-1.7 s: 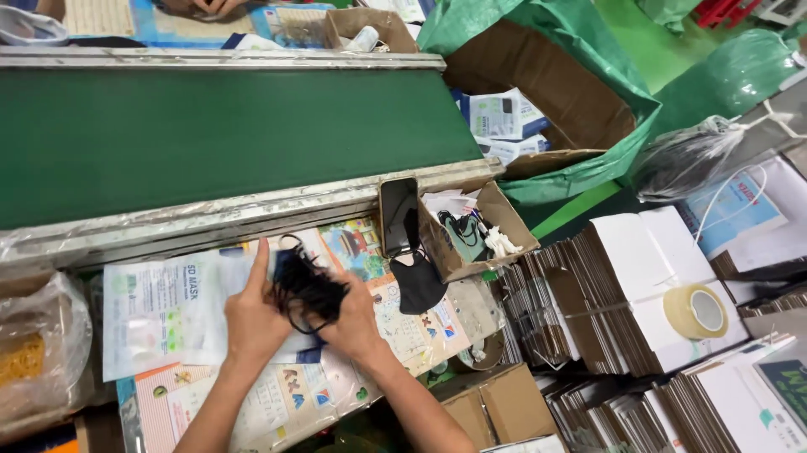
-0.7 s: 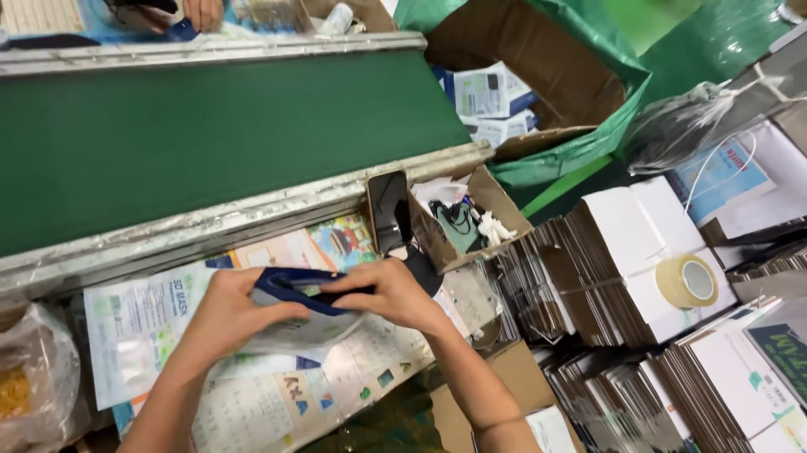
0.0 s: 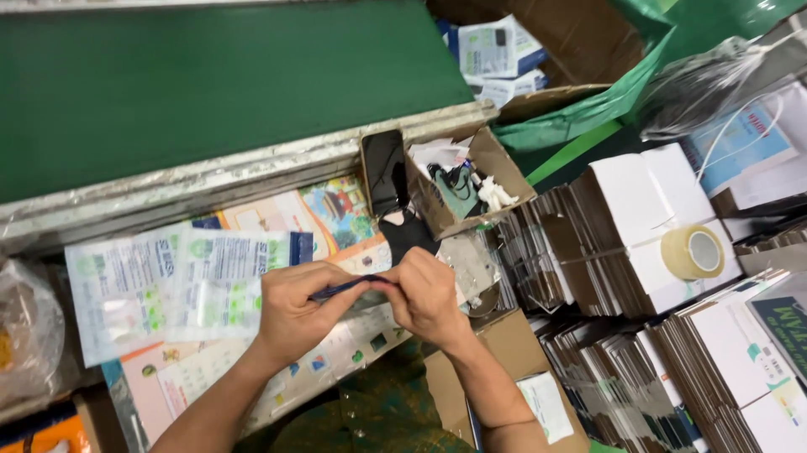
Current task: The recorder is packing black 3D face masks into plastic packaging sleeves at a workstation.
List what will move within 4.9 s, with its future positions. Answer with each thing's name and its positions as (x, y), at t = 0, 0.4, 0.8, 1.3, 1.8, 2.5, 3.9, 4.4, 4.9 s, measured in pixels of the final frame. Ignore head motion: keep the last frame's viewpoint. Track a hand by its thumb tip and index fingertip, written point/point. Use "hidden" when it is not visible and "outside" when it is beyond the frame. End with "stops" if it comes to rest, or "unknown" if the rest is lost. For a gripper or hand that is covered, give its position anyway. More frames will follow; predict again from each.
white and blue mask sleeve: (347, 292) (347, 294) (544, 19) (486, 55) stops
stack of black face masks: hidden hidden outside (94, 178) (276, 195) (320, 243) (347, 305) (355, 344) (378, 274)
white and blue mask sleeve: (237, 283) (237, 283) (237, 283) (237, 283) (237, 283) (237, 283) (237, 283) (237, 283) (216, 286)
left hand: (361, 287)/(355, 282) (325, 256)/(329, 255) (214, 156)/(146, 83) (63, 154)/(41, 155) (263, 210)/(267, 183) (337, 295)/(324, 256) (334, 320)/(300, 257) (337, 343)/(362, 285) (301, 281)/(283, 267)
right hand: (373, 284)/(384, 278) (382, 276)/(390, 271) (514, 147)/(483, 140) (393, 207)/(388, 198) (305, 182)/(298, 138) (354, 249)/(363, 220) (372, 293)/(362, 282) (347, 315)/(353, 270) (373, 292)/(386, 266)

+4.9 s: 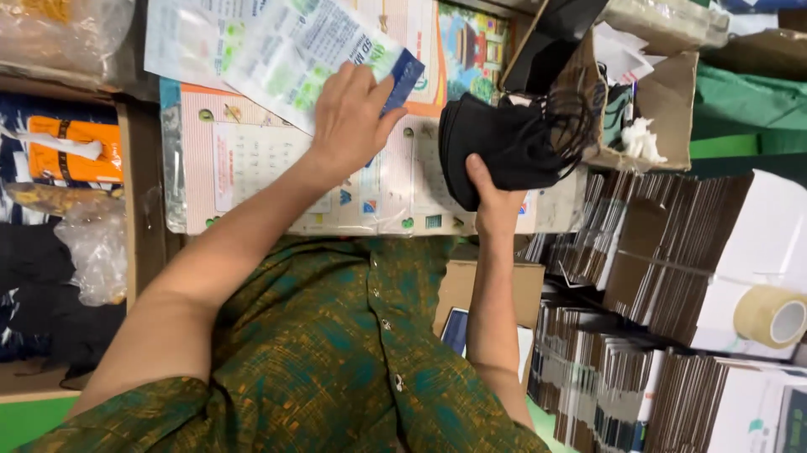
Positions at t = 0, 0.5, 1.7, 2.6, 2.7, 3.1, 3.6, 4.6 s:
stack of black face masks: (504, 148) (435, 113) hidden hidden hidden hidden hidden hidden
white and blue mask sleeve: (318, 57) (287, 53) (412, 131) (436, 42) (452, 37) outside outside outside
white and blue mask sleeve: hidden hidden hidden (370, 96) (370, 96) (370, 96) (337, 86) (262, 38)
left hand: (403, 106)/(394, 78) (363, 71)/(365, 69) (460, 134)/(469, 101) (443, 42)/(449, 24) (433, 31)/(449, 4) outside (363, 108)/(372, 51) (274, 30)/outside
right hand: (465, 161)/(491, 140) (420, 134)/(434, 105) (462, 143)/(461, 127) (473, 60)/(494, 26) (487, 53)/(500, 23) (577, 30)/(575, 28) (563, 42)/(557, 27) (385, 83)/(373, 69)

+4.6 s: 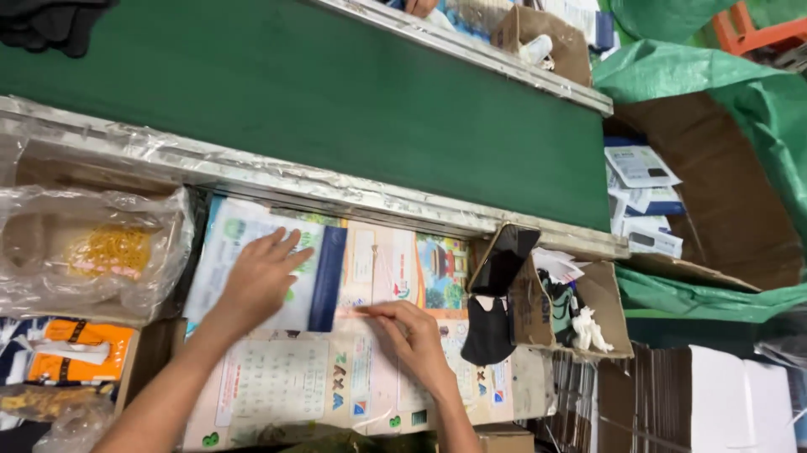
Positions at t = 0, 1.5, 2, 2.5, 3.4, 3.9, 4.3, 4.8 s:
stack of black face masks: (50, 23) (50, 23) (269, 51) (525, 429) (479, 385) (474, 387) (457, 395) (468, 354)
white and blue mask sleeve: (277, 277) (278, 269) (278, 269) (278, 269) (278, 269) (278, 269) (278, 269) (291, 260)
left hand: (289, 273)/(306, 244) (322, 110)/(303, 22) (251, 68)/(242, 54) (374, 281)/(390, 244) (426, 375)/(421, 286) (441, 378)/(426, 307) (411, 364)/(433, 304) (382, 293)/(376, 272)
right hand: (379, 318)/(369, 307) (600, 206)/(634, 209) (447, 267)/(477, 235) (488, 345)/(504, 290) (425, 365)/(452, 329) (437, 367)/(441, 341) (421, 361)/(444, 324) (419, 343)/(431, 329)

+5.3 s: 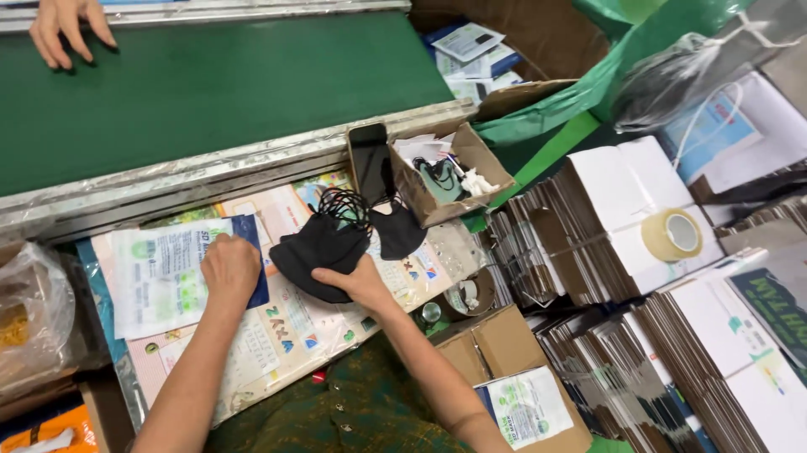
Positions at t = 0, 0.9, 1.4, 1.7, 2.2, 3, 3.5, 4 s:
stack of black face masks: (322, 252) (301, 249) (339, 239) hidden hidden hidden hidden hidden
white and blue mask sleeve: (187, 273) (280, 280) (304, 283) (319, 288) (342, 283) (322, 271) hidden hidden
white and blue mask sleeve: hidden (290, 309) (290, 309) (290, 309) (290, 309) (290, 309) (267, 279) (192, 285)
left hand: (246, 245)/(238, 249) (298, 251)/(289, 224) (325, 269)/(327, 237) (339, 270)/(340, 244) (353, 271)/(352, 263) (303, 237)/(305, 234) (313, 286)/(299, 247) (233, 296)/(223, 263)
right hand: (316, 274)/(321, 255) (326, 271)/(314, 256) (350, 271)/(337, 252) (360, 278)/(349, 269) (374, 269)/(375, 262) (373, 250)/(381, 247) (477, 151)/(449, 139) (345, 237)/(328, 245)

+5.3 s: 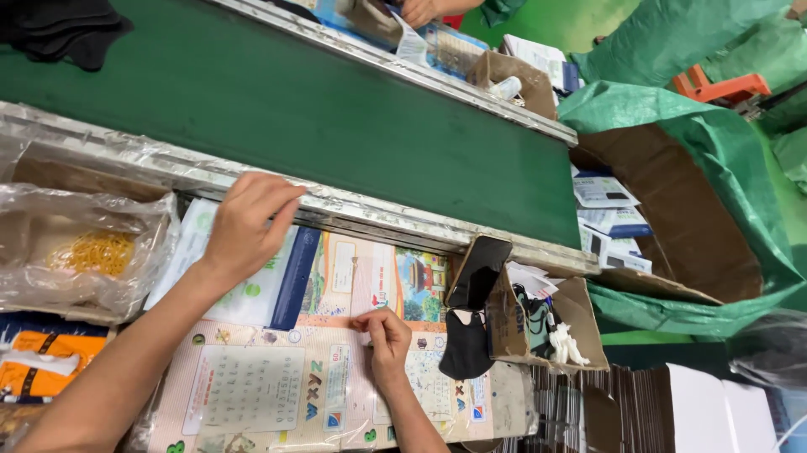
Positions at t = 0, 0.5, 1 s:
left hand: (291, 202)/(297, 188) (295, 164)/(296, 130) unknown

